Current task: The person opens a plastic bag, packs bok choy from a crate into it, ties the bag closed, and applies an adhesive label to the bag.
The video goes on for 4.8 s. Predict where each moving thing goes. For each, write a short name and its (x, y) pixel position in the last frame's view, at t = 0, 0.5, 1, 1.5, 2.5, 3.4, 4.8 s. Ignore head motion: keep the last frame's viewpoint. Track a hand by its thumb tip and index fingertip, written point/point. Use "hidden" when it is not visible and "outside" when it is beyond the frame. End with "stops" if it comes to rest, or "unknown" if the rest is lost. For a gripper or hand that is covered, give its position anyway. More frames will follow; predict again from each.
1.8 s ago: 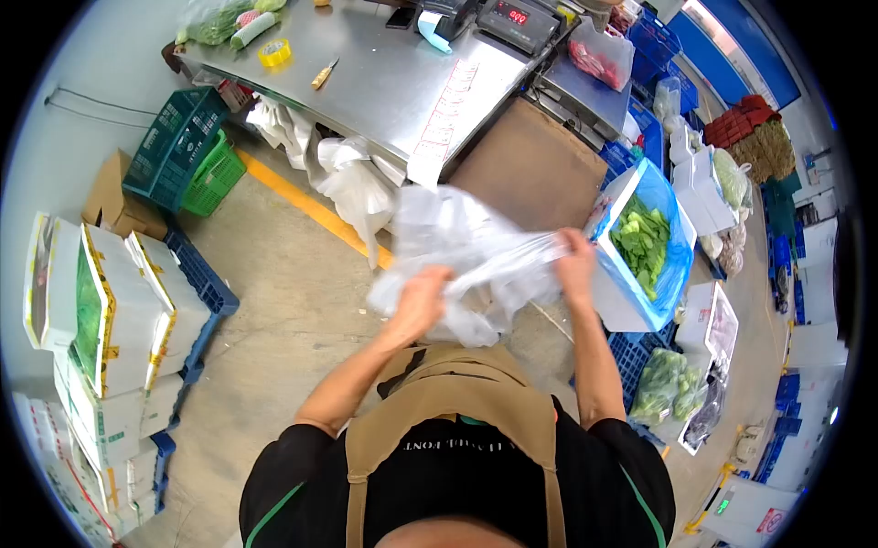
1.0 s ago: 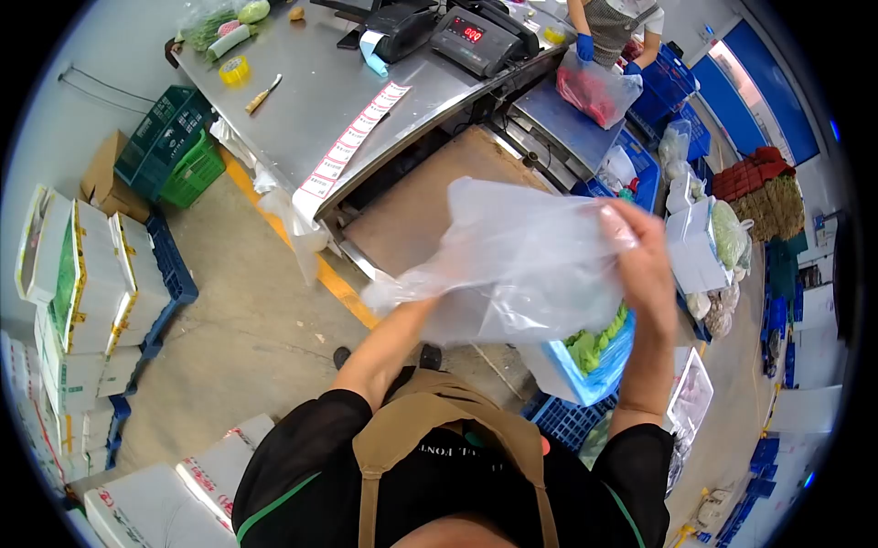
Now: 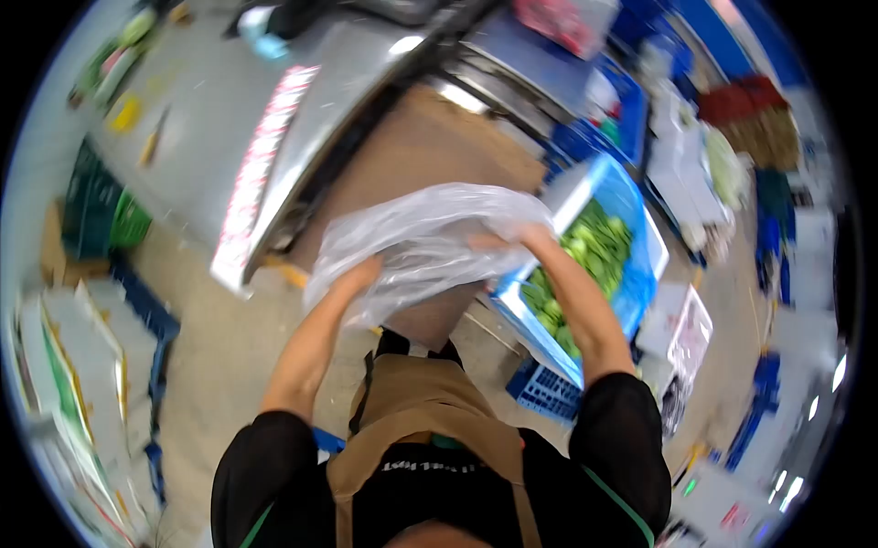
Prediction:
clear plastic bag: (423, 247) (417, 206) (449, 194) (415, 201) (435, 221) (439, 263) (516, 211)
bunch of bok choy: hidden hidden (565, 251) (611, 212) (376, 249) (372, 268) (374, 253)
left hand: (387, 262)/(376, 264) (400, 261)/(393, 263) (424, 244)/(413, 231) (355, 264)/(339, 262) (432, 276)/(435, 266) (403, 236)/(398, 226) (512, 289)/(508, 264)
right hand: (482, 229)/(488, 219) (567, 226)/(575, 218) (557, 272)/(571, 242) (602, 225)/(611, 194) (383, 265)/(351, 250) (376, 284)/(351, 272) (585, 242)/(588, 221)

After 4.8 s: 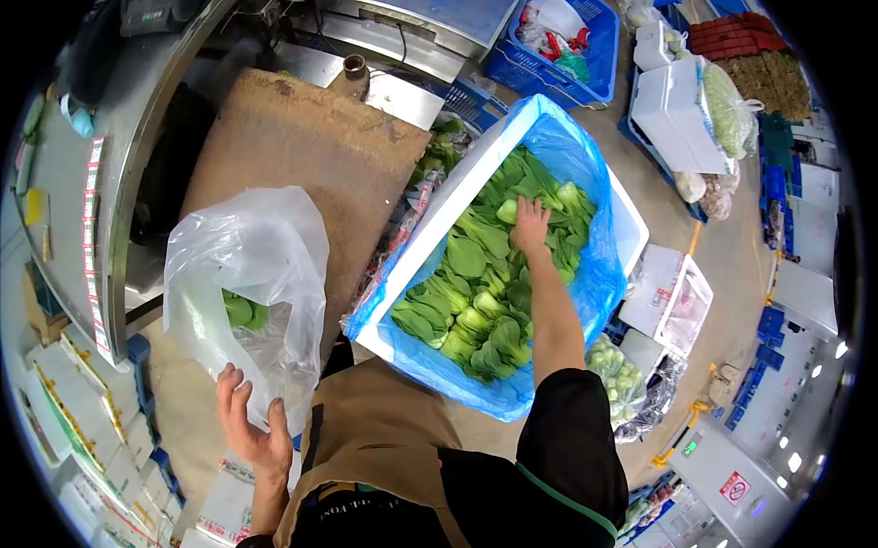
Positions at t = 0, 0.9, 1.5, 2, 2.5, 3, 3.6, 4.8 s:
clear plastic bag: (250, 295) (277, 285) (275, 295) (267, 293) (241, 311) (237, 314) (239, 325) (239, 325)
bunch of bok choy: (519, 208) (491, 224) (487, 222) (443, 291) (255, 318) (246, 336) (258, 338) (258, 338)
left hand: (271, 402)/(242, 383) (199, 420)/(206, 411) (205, 431)/(216, 423) (190, 444)/(191, 430) (157, 460)/(163, 454) (147, 450)/(153, 443) (442, 363)/(442, 349) (497, 261)/(494, 255)
right hand: (519, 226)/(522, 196) (479, 243)/(489, 211) (465, 246)/(468, 213) (442, 369)/(412, 313) (242, 356)/(226, 350) (250, 371)/(226, 360) (547, 257)/(558, 232) (530, 292)/(545, 250)

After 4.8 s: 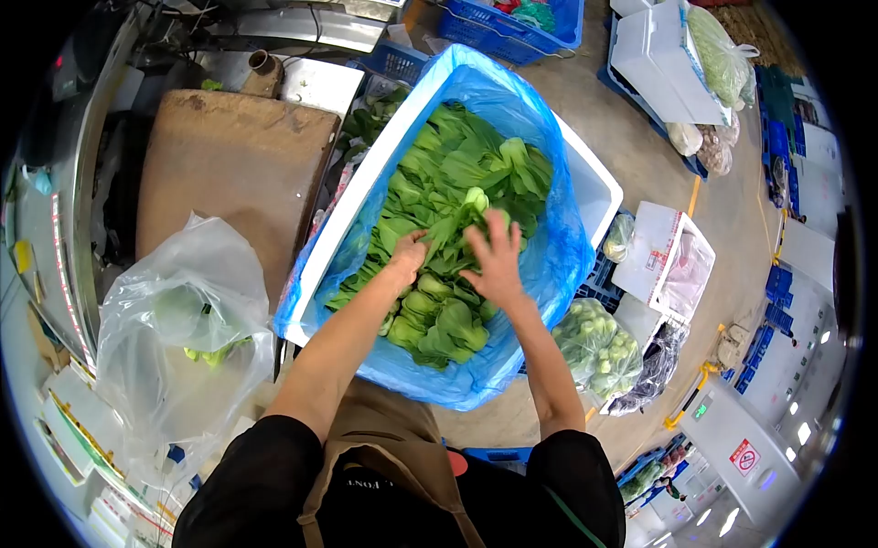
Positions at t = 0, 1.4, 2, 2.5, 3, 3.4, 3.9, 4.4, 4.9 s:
clear plastic bag: (185, 336) (185, 336) (185, 336) (185, 336) (185, 336) (161, 342) (144, 328) (142, 317) (202, 266)
large bunch of bok choy: (473, 226) (499, 257) (494, 270) (288, 412) (128, 477) (137, 419) (159, 291) (136, 296) (175, 261)
left hand: (433, 239)/(433, 232) (436, 216)/(421, 197) (466, 241)/(451, 205) (366, 355)/(334, 258) (174, 445)/(156, 407) (185, 373)/(159, 333) (193, 269)/(190, 241) (218, 298)/(194, 255) (223, 282)/(210, 261)
right hand: (464, 275)/(470, 227) (499, 248)/(510, 240) (497, 271)/(521, 250) (371, 344)/(445, 277) (175, 385)/(150, 354) (176, 324)/(167, 317) (148, 309)/(139, 295) (156, 312)/(146, 302) (378, 193)/(390, 167)

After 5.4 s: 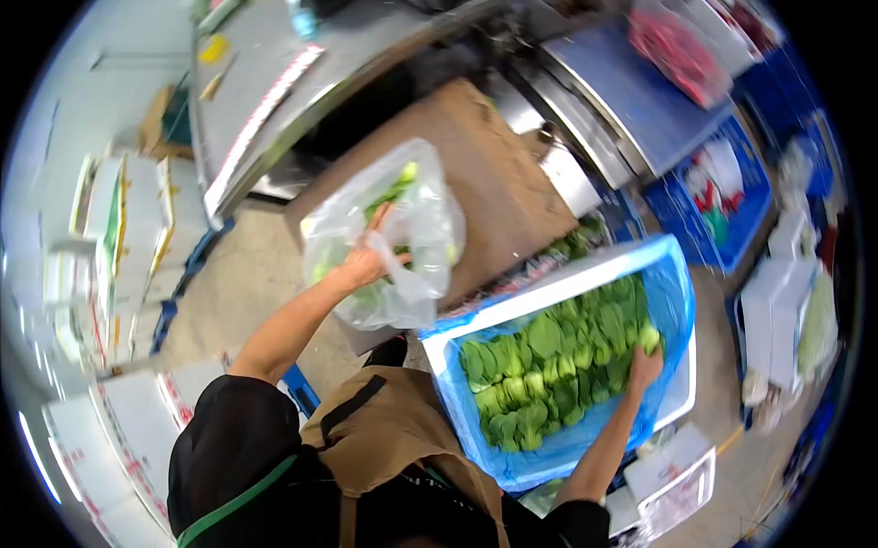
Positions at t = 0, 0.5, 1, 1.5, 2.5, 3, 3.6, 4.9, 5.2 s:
clear plastic bag: (384, 236) (381, 242) (344, 233) (379, 239) (371, 236) (375, 236) (385, 250) stops
large bunch of bok choy: (391, 199) (357, 211) hidden hidden hidden hidden hidden hidden hidden
bunch of bok choy: (645, 338) (311, 271) (364, 243) (368, 271) (387, 275) (387, 275) (387, 275) (387, 275) hidden
leafy bunch of bok choy: hidden hidden hidden hidden (534, 421) (540, 419) (526, 424) (538, 443) (553, 406)
left hand: (401, 258)/(399, 223) (319, 274)/(324, 249) (284, 291)/(292, 258) (381, 246)/(385, 214) (410, 221)/(410, 198) (408, 224)/(410, 205) (498, 399)/(507, 386) (554, 463)/(560, 459) (481, 352)/(486, 330)
right hand: (639, 344)/(656, 339) (339, 246)/(365, 229) (383, 220)/(406, 200) (385, 254)/(392, 225) (560, 422)/(576, 398) (566, 418)/(596, 395) (525, 442)/(538, 433) (534, 470)/(560, 434) (583, 421)/(569, 385)

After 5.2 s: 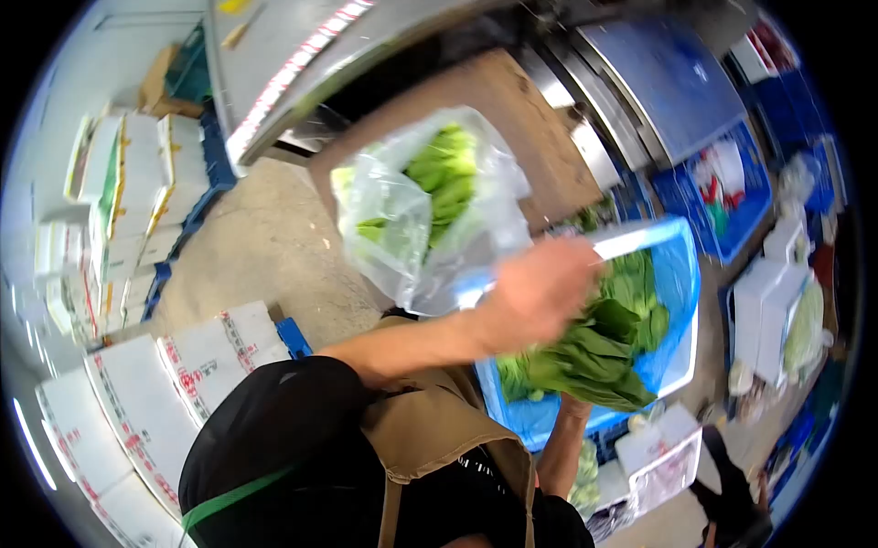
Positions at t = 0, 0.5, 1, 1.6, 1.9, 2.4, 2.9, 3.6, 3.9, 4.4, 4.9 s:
clear plastic bag: (428, 205) (409, 194) (411, 195) (439, 197) (430, 198) (424, 199) (424, 200) (428, 206) (412, 198) stops
leafy bunch of bok choy: (590, 359) (407, 206) (426, 198) (440, 189) (414, 220) (413, 220) (417, 219) (427, 231) stops
bunch of bok choy: hidden hidden hidden hidden hidden hidden hidden hidden hidden (559, 362) (542, 357)
left hand: (583, 286)/(595, 265) (316, 231)/(321, 202) (303, 228)/(301, 207) (427, 239)/(444, 218) (391, 204)/(407, 182) (372, 164)/(361, 127) (406, 224)/(403, 199) (407, 222)/(403, 191) (407, 222)/(407, 192) (354, 231)/(368, 215) (313, 223)/(314, 207)
right hand: (615, 374)/(604, 340) (431, 246)/(431, 167) (407, 235)/(409, 227) (430, 218)/(436, 200) (438, 201)/(434, 186) (420, 201)/(434, 176) (431, 183)/(440, 176) (579, 248)/(581, 244) (645, 236)/(658, 236) (540, 364)/(567, 351) (526, 358)/(544, 340)

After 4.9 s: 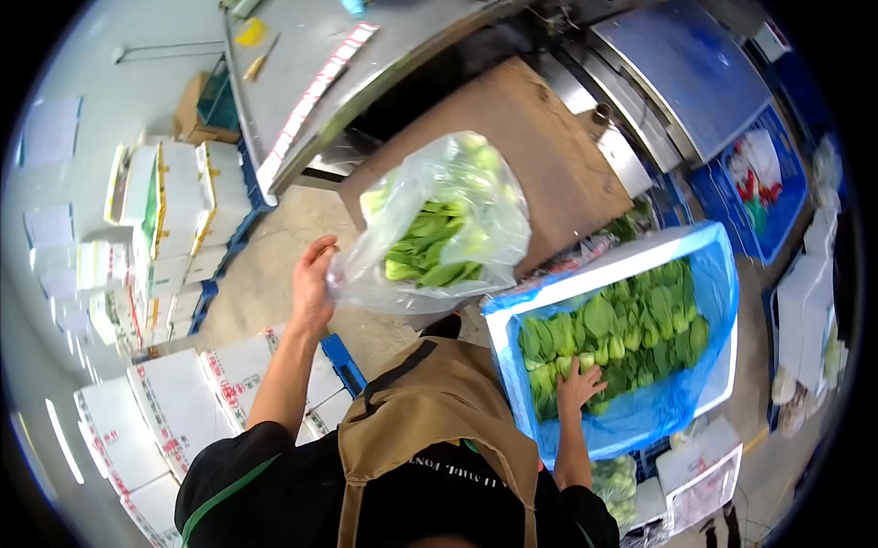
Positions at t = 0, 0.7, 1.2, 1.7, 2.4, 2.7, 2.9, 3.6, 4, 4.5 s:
clear plastic bag: (436, 226) (393, 229) (332, 235) (361, 223) (446, 241) (452, 243) (441, 241) (393, 242) (376, 238) (430, 253)
bunch of bok choy: (576, 375) (560, 356) (413, 233) (417, 215) (427, 218) (427, 218) (427, 218) hidden hidden hidden
bunch of bok choy: hidden hidden hidden hidden (556, 386) (557, 378) (552, 379) (516, 364) (386, 286) (394, 272)
left hand: (332, 254)/(333, 238) (319, 213)/(338, 209) (280, 237)/(298, 231) (283, 212)/(301, 210) (323, 231)/(335, 224) (340, 283)/(341, 276) (342, 299)/(344, 280) (314, 302)/(328, 287) (286, 314)/(295, 302) (290, 310)/(298, 290)
right hand: (560, 377)/(578, 358) (528, 374)/(555, 349) (369, 188)/(381, 182) (407, 200)/(406, 190) (538, 394)/(565, 377) (536, 395)/(560, 387) (538, 396)/(559, 390) (530, 395)/(555, 362) (380, 279)/(373, 273) (399, 306)/(368, 281)

